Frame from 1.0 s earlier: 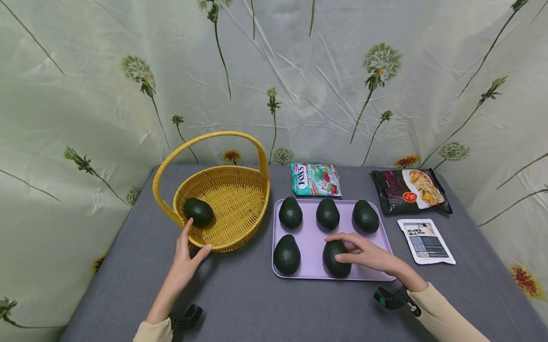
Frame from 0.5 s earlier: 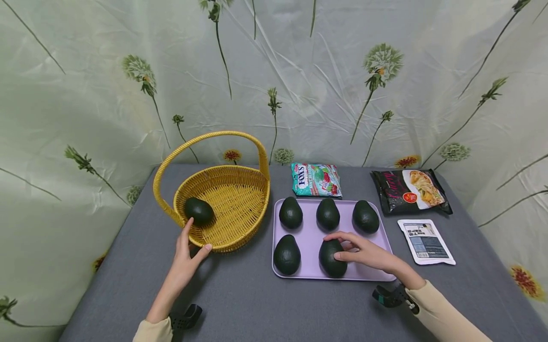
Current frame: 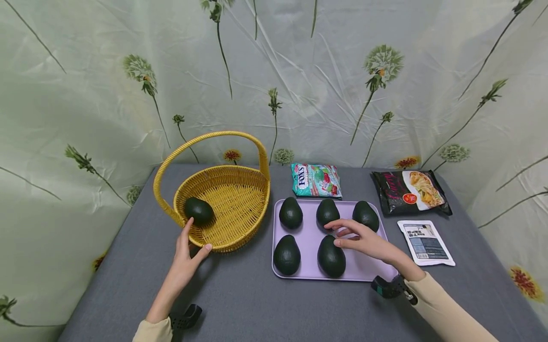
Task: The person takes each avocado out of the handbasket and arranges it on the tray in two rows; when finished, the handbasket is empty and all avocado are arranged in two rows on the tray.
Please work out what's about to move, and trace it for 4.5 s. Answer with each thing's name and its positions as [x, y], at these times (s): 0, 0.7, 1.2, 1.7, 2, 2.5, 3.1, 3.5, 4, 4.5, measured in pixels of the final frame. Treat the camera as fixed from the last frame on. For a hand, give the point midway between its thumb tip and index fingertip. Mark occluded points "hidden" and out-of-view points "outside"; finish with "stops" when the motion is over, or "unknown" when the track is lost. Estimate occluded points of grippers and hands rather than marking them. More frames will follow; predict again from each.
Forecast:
dark green avocado: [199, 212] [199, 212] [199, 212] [200, 213] [202, 213] [223, 202] [290, 200] [350, 219] [375, 255] [373, 260]
right hand: [328, 236] [250, 196] [203, 202] [190, 211] [189, 214] [210, 200] [283, 196] [347, 213] [374, 248] [370, 254]

